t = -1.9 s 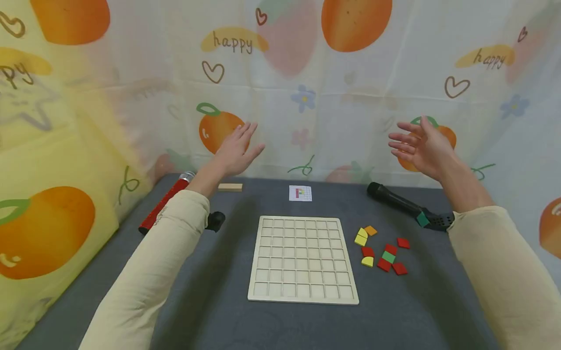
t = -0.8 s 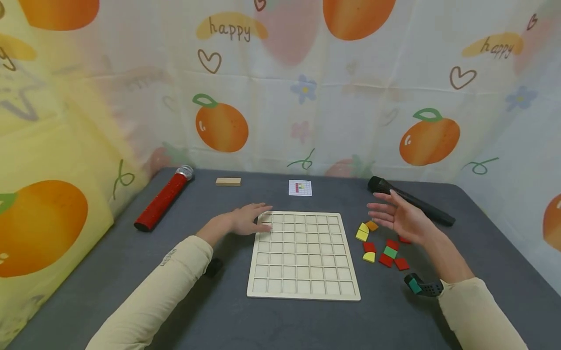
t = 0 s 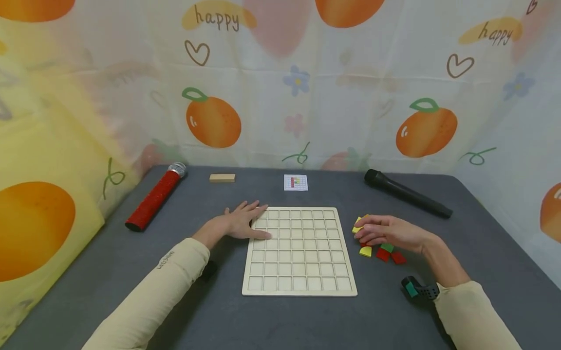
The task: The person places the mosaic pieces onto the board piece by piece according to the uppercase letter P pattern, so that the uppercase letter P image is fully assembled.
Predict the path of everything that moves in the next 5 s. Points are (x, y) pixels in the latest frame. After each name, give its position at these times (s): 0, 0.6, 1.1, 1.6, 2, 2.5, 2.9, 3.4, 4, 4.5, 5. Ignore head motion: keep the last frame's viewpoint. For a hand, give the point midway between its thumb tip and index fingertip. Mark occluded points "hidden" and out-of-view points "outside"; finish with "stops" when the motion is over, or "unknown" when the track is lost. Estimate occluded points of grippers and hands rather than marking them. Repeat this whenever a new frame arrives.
yellow quarter-circle tile: (366, 251) (366, 251) (366, 251) (366, 249) (366, 246) (367, 231) (363, 217) (355, 210) (338, 211) (326, 214) (315, 218)
right hand: (354, 228) (354, 232) (354, 244) (354, 247) (353, 244) (356, 232) (354, 216) (348, 210) (332, 210) (319, 211) (310, 216)

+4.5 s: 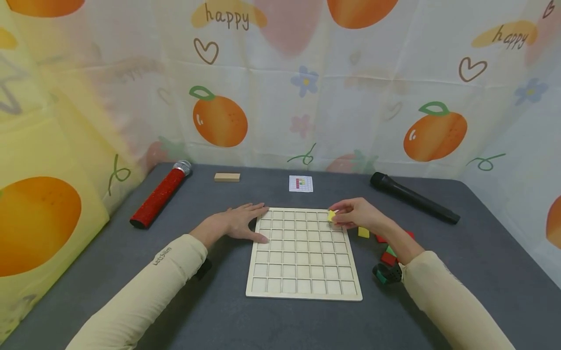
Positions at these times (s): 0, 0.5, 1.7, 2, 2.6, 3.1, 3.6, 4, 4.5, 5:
yellow quarter-circle tile: (331, 216) (320, 220) (312, 224) stops
right hand: (325, 213) (315, 218) (308, 221) (307, 221) (309, 213) (331, 199) (353, 197) (359, 210) (364, 221) (364, 222)

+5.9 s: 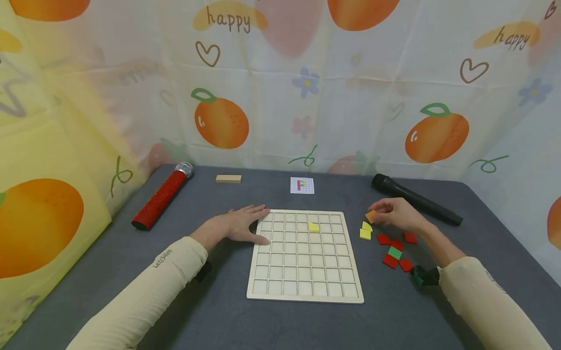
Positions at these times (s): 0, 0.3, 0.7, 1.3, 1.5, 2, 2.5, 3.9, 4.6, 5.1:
orange square tile: (371, 216) (361, 216) (345, 215) (325, 219) (319, 221) (308, 224) (303, 224) stops
right hand: (363, 214) (354, 214) (339, 212) (320, 217) (313, 218) (302, 221) (297, 222) (304, 211) (332, 206) (342, 211)

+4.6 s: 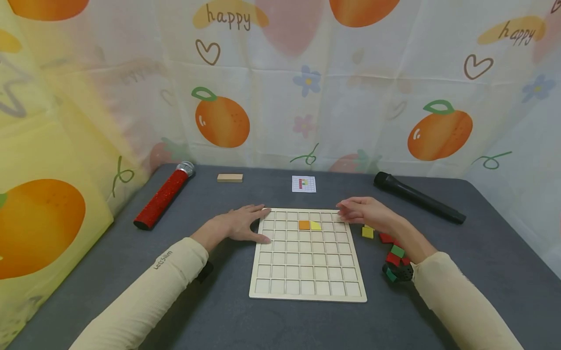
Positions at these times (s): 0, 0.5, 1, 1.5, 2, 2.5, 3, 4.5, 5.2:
yellow square tile: (367, 232) (367, 232) (367, 232) (373, 237) (373, 232) (367, 224) (358, 225) (319, 234) (317, 234)
right hand: (334, 205) (344, 210) (355, 215) (361, 232) (359, 229) (358, 223) (351, 223) (314, 230) (312, 232)

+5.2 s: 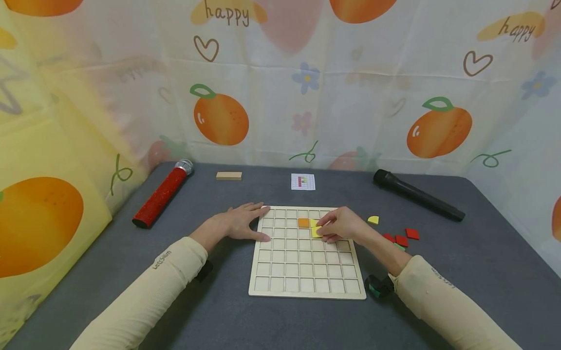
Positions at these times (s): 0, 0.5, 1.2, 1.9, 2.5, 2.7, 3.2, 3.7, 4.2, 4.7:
right hand: (311, 229) (311, 229) (311, 226) (334, 203) (355, 195) (359, 195) (361, 212) (363, 220) (365, 216) (358, 213)

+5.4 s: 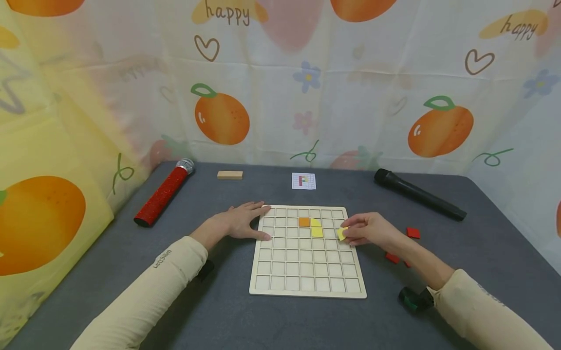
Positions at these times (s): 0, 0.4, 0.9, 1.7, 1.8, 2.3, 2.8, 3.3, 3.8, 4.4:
yellow quarter-circle tile: (342, 234) (333, 240) (323, 241) (319, 242) stops
right hand: (336, 230) (327, 236) (317, 237) (314, 236) (313, 235) (314, 233) (331, 209) (357, 201) (379, 212) (403, 224)

